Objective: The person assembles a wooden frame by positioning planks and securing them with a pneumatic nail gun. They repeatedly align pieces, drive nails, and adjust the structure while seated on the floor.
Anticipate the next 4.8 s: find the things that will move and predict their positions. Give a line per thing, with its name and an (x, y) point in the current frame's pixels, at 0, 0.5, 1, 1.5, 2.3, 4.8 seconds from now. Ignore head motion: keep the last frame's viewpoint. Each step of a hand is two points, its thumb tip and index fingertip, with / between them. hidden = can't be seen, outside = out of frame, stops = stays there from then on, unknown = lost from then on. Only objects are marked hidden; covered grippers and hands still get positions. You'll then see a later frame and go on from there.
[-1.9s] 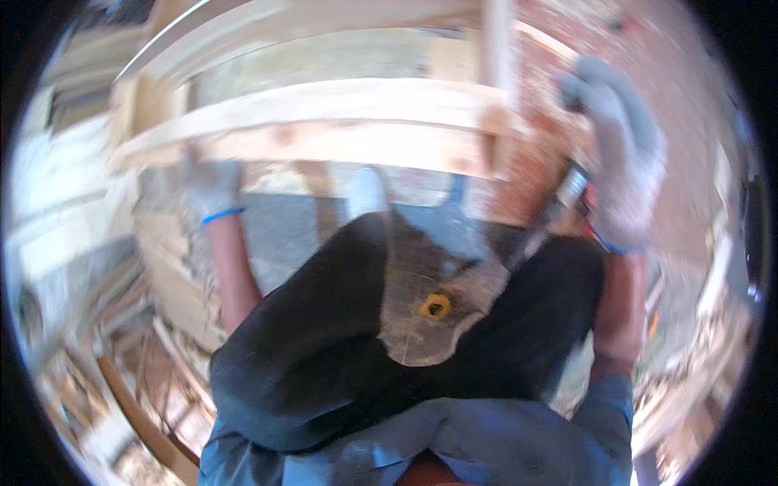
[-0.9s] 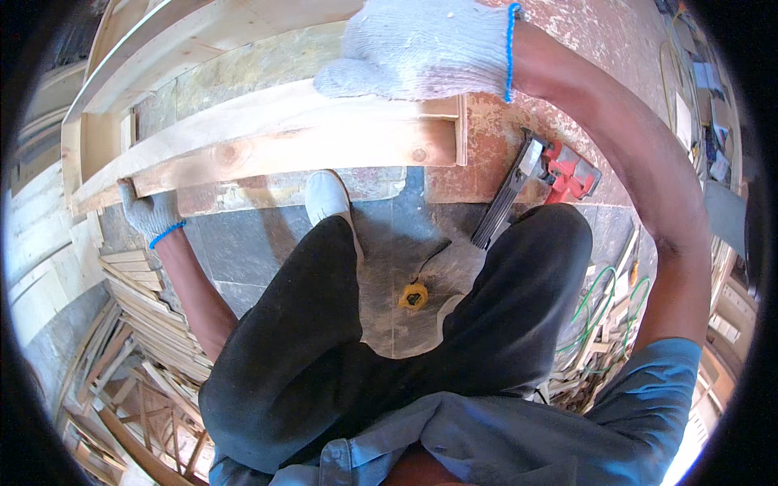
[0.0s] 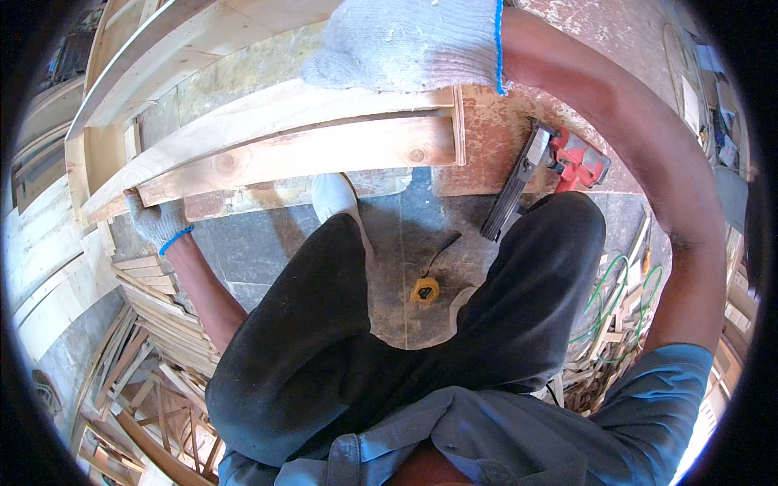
pale curved wooden plank: (255, 112) (252, 116) (256, 110) (246, 114) (232, 109) (237, 101)
left hand: (124, 194)/(131, 171) (122, 197)/(132, 173) (123, 197)/(131, 176) (121, 195)/(131, 172) (122, 190)/(132, 168) (143, 187)/(128, 179)
right hand: (347, 74)/(352, 71) (355, 82)/(360, 78) outside (561, 188)/(560, 196) (566, 175)/(558, 178) unknown

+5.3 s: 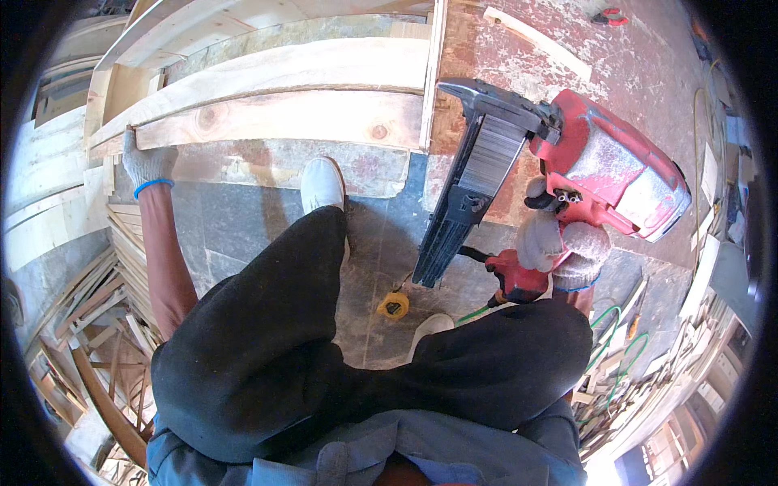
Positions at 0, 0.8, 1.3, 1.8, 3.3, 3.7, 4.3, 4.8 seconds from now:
red pneumatic nail gun: hidden (561, 178) (571, 224) (573, 220) (291, 454) (196, 441) (102, 330) (76, 338)
pale curved wooden plank: (255, 73) (254, 66) (282, 79) (237, 123) (186, 127) stops
left hand: (131, 125)/(144, 111) (133, 119)/(147, 105) (136, 122)/(150, 111) (145, 137)/(168, 122) (133, 299)/(142, 294) (105, 246)/(114, 251) (89, 167)/(98, 171) (75, 154)/(84, 155)

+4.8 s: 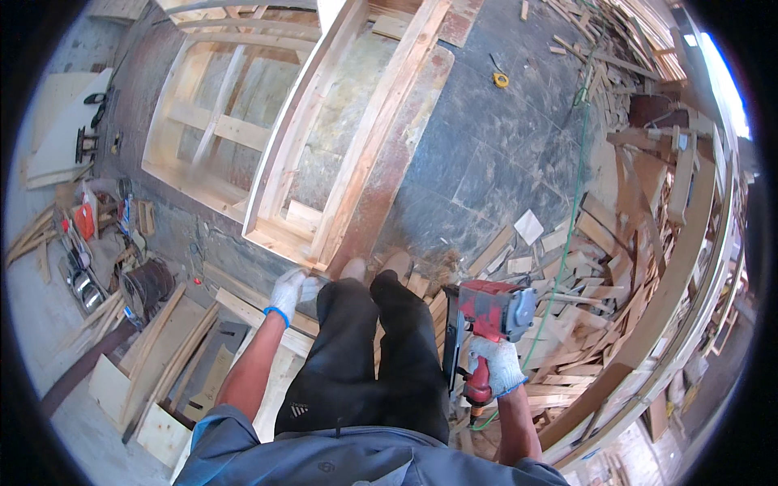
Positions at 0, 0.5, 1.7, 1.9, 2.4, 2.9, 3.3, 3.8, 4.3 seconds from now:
red pneumatic nail gun: (489, 322) (500, 352) (306, 341) (304, 338) (299, 330) stops
pale curved wooden plank: (371, 122) (371, 122) (336, 182) (343, 181) (360, 177) (361, 182) (357, 197) (355, 206) (352, 221)
green air hose: (571, 231) (505, 232) (286, 222) (298, 219) stops
left hand: (304, 270)/(310, 271) (401, 306)/(405, 308) (316, 230)/(315, 221) (328, 237)/(326, 236) (336, 248)/(328, 254) (336, 246)/(331, 248) (335, 251)/(328, 256) stops
right hand: (474, 342)/(474, 341) (505, 364)/(489, 376) (313, 345)/(308, 346) (310, 343)/(304, 344) (303, 337)/(295, 336) (299, 335)/(297, 321) (302, 337)/(299, 322) (306, 340)/(290, 340) (305, 339)/(296, 331)

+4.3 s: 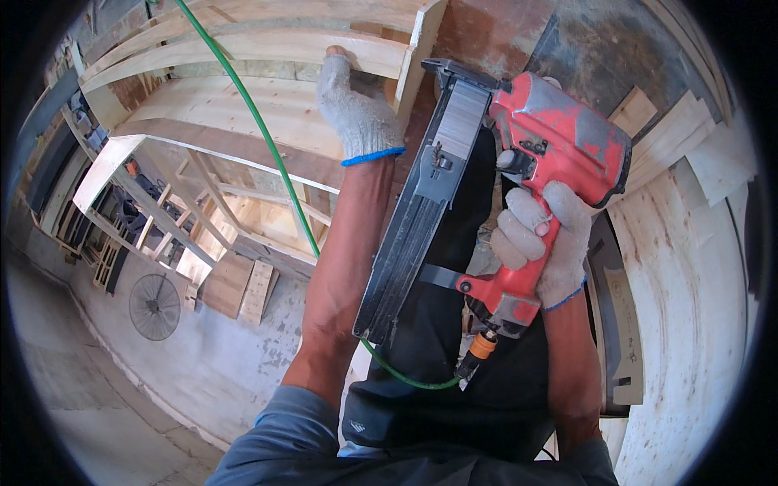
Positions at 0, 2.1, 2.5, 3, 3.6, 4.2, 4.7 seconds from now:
red pneumatic nail gun: (520, 176) (503, 183) (508, 184) (511, 174) (524, 155) (522, 146) (519, 145)
pale curved wooden plank: (243, 46) (214, 64) stops
left hand: (325, 53)/(350, 58) outside outside outside/(335, 8) outside/(327, 16) stops
right hand: (568, 185)/(530, 198) (542, 184)/(532, 235) (537, 190)/(493, 188) (549, 179)/(496, 166) (580, 156)/(546, 183) (579, 144)/(560, 201) (570, 142)/(551, 190)

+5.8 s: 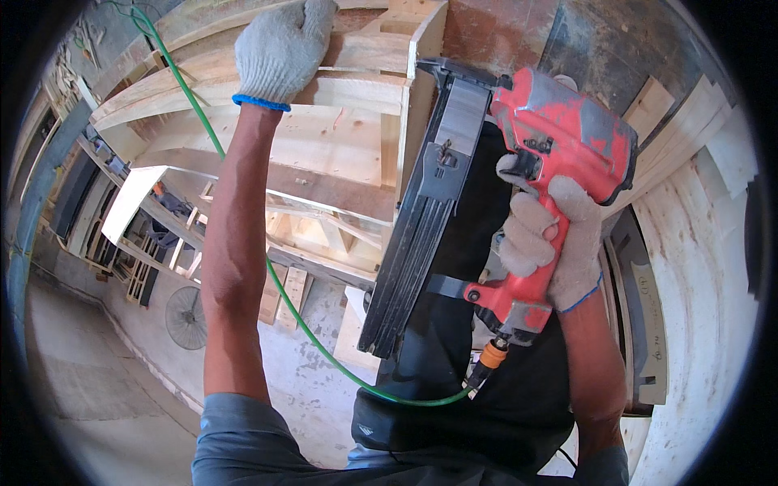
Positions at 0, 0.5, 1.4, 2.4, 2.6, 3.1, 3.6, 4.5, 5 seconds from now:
red pneumatic nail gun: (523, 176) (518, 178) (531, 170) (665, 234) (631, 276) hidden hidden hidden outside
pale curved wooden plank: (221, 92) (221, 92) (221, 92) (221, 92) (221, 92) (221, 92) (221, 92) (211, 111) (196, 119)
green air hose: (280, 286) (280, 286) (280, 286) (273, 129) (210, 98) (161, 76) hidden (76, 63) (76, 63)
left hand: outside/(316, 34) outside/(314, 23) outside/(313, 4) (392, 207)/(392, 194) (364, 204)/(371, 184) (344, 169)/(355, 159) unknown
right hand: (567, 177)/(515, 178) (566, 173)/(512, 172) (572, 154)/(562, 183) (744, 238)/(702, 311) unknown

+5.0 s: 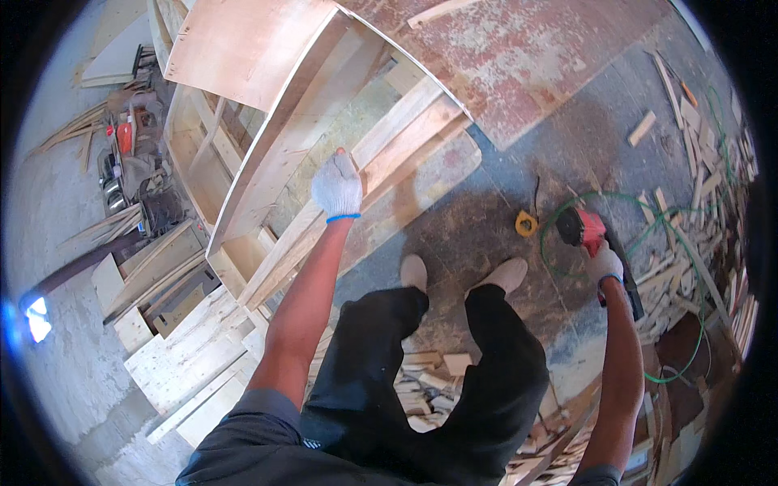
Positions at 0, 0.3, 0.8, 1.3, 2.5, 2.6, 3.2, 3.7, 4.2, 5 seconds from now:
pale curved wooden plank: (328, 194) (339, 192) (334, 180) (330, 178) (310, 221) (310, 221) (306, 226) stops
large wooden frame: (292, 128) (292, 128) (292, 128) (309, 135) (286, 185) (284, 187) (286, 210) stops
left hand: (341, 152)/(345, 165) (344, 157)/(347, 163) (371, 176)/(351, 146) (344, 215)/(323, 185) (314, 232)/(299, 213) (335, 197)/(325, 181) (372, 153)/(372, 161) (368, 149)/(369, 158) (363, 149)/(365, 152) (366, 146)/(371, 149)
right hand: (585, 253)/(600, 245) (590, 248)/(607, 237) (588, 237)/(596, 239) (474, 72)/(476, 69) (397, 196)/(403, 165) (397, 196)/(404, 166) (423, 205)/(433, 187) (430, 215)/(437, 199) (427, 222)/(435, 207) (427, 222)/(432, 203)

